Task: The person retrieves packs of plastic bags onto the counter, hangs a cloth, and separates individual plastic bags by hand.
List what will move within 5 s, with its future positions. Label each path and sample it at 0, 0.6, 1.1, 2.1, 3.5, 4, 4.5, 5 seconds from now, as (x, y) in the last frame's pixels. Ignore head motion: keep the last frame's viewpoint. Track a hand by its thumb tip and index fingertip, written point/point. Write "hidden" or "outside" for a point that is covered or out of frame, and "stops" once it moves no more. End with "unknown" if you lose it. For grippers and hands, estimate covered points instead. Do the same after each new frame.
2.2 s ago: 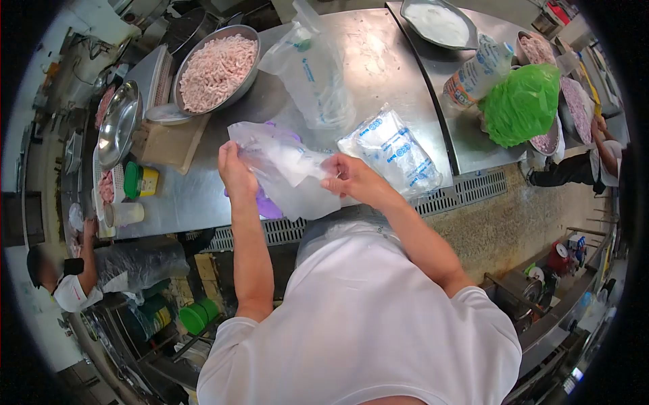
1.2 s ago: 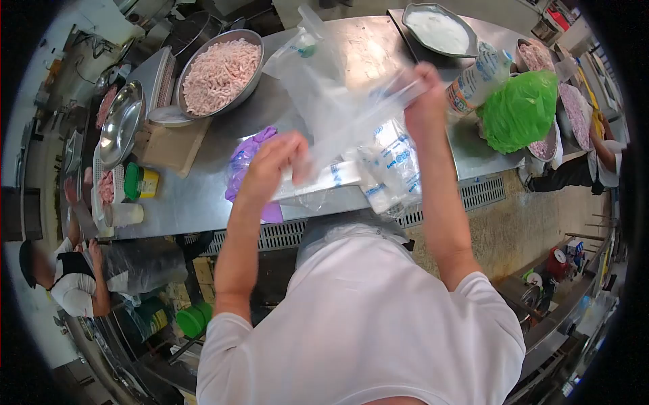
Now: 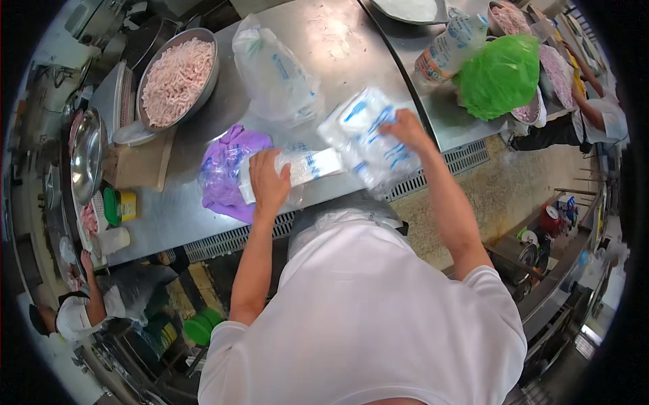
stack of plastic bags with blue stripe: (302, 167) (289, 172) (325, 158) (378, 183) (350, 163) (344, 156) stops
blue-printed packs of plastic bags: (369, 139) (397, 118) stops
clear wrapper with blue print: (274, 170) (259, 176) (240, 172) (278, 179) stops
left hand: (286, 169)/(278, 149) (266, 183)/(255, 165) (268, 181)/(261, 172) (362, 183)/(371, 181) (318, 165)/(347, 159) (325, 162)/(340, 154) (336, 162)/(338, 154) (311, 155)/(315, 146)
right hand: (383, 129)/(385, 126) (322, 165)/(323, 154) (375, 175)/(378, 170) (404, 190)/(397, 186) (348, 179)/(355, 183) (353, 165)/(353, 171) (354, 156)/(348, 162) (365, 154)/(357, 145)

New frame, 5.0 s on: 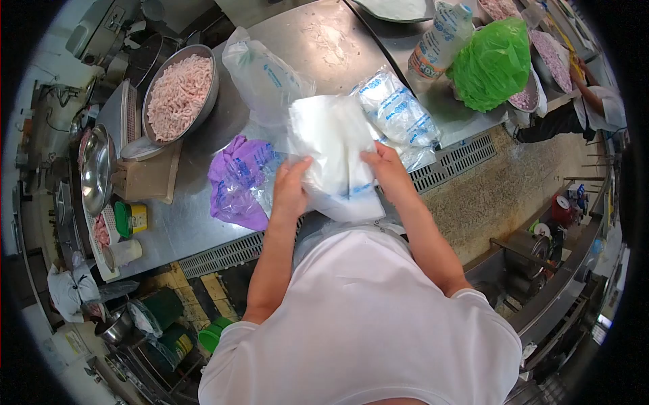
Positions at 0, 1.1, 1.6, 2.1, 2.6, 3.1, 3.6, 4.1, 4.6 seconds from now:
purple cloth: (240, 182) (240, 182) (240, 182) (240, 182) (240, 182) (240, 182) (240, 182) (240, 182) (208, 204)
stack of plastic bags with blue stripe: (335, 155) (285, 166) stops
translucent plastic bag: (264, 77) (264, 77) (264, 77) (268, 72) (278, 71) (278, 71) hidden hidden hidden
translucent plastic bag: hidden hidden hidden hidden (319, 156) (321, 179) (282, 85) (285, 73) (285, 73)
left hand: (308, 158)/(313, 150) (224, 174)/(224, 168) (246, 164)/(243, 161) (284, 108)/(264, 87) (324, 157)/(317, 160) (311, 165)/(309, 165) (229, 101)/(230, 97) (257, 135)/(255, 128) (188, 213)/(188, 210)
right hand: (362, 154)/(354, 146) (339, 175)/(329, 157) (348, 154)/(349, 140) (291, 96)/(297, 72) (365, 117)/(368, 109) (320, 172)/(329, 171) (352, 70)/(369, 63) (345, 94)/(344, 84) (265, 193)/(265, 185)

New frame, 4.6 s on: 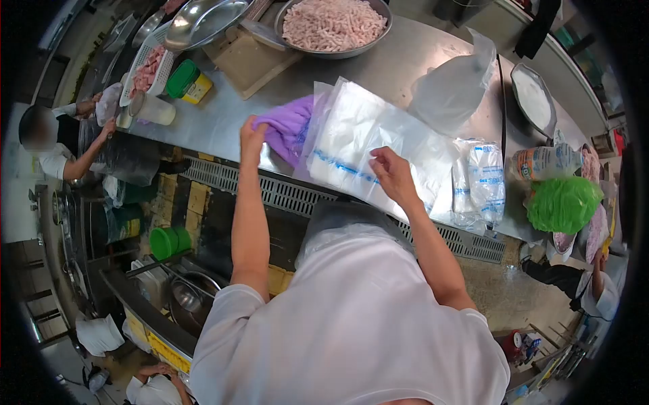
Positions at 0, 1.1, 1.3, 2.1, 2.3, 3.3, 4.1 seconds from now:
purple cloth: (286, 128) (233, 116) (221, 121) (266, 271) (295, 307) (283, 319) (182, 333)
left hand: (266, 121)/(266, 118) (161, 103)/(173, 85) (139, 113)/(148, 93) (234, 275)/(232, 271) (268, 306)/(265, 304) (249, 344)/(237, 341) (180, 361)/(175, 360)
right hand: (372, 163)/(374, 156) (295, 124)/(308, 129) (306, 127)/(313, 130) (340, 244)/(338, 245) (327, 285)/(317, 270) (286, 297)/(296, 298) (161, 311)/(155, 307)

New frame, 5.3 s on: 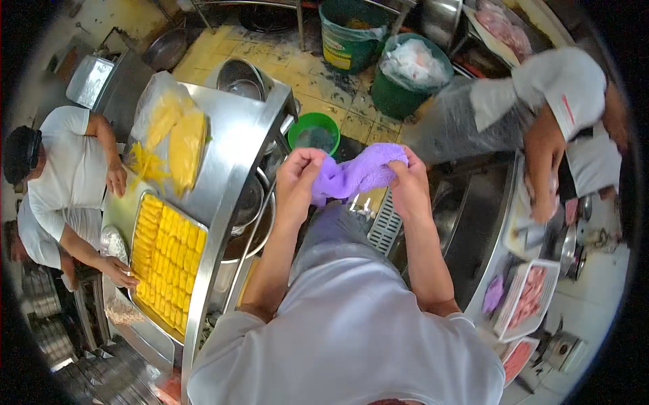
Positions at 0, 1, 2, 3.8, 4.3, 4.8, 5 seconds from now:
purple cloth: (355, 173) outside outside hidden hidden hidden outside
left hand: (319, 159)/(323, 157) outside outside unknown
right hand: (387, 161)/(385, 150) outside outside unknown

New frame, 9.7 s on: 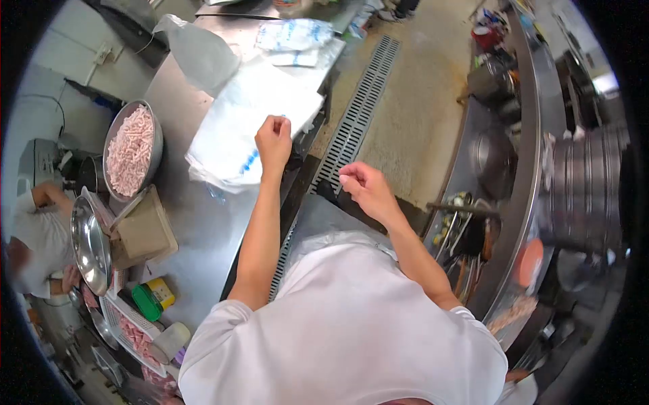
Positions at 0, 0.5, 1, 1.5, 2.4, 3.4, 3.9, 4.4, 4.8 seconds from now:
translucent plastic bag: hidden hidden hidden (261, 77) (153, 4) (201, 47) (201, 47) hidden hidden
translucent plastic bag: hidden hidden hidden hidden hidden (265, 85) (244, 70) (170, 24) (200, 56)
left hand: (287, 124)/(287, 126) (228, 88)/(226, 88) (226, 75)/(221, 77) (253, 86)/(255, 91) (155, 31)/(144, 22) (251, 83)/(253, 88) (224, 77)/(233, 73) (161, 57)/(156, 53) (218, 63)/(209, 63)
right hand: (343, 177)/(342, 175) (273, 66)/(271, 64) (234, 27)/(232, 30) (267, 66)/(261, 56) outside (270, 58)/(265, 53) (263, 63)/(273, 54) outside (241, 42)/(233, 43)

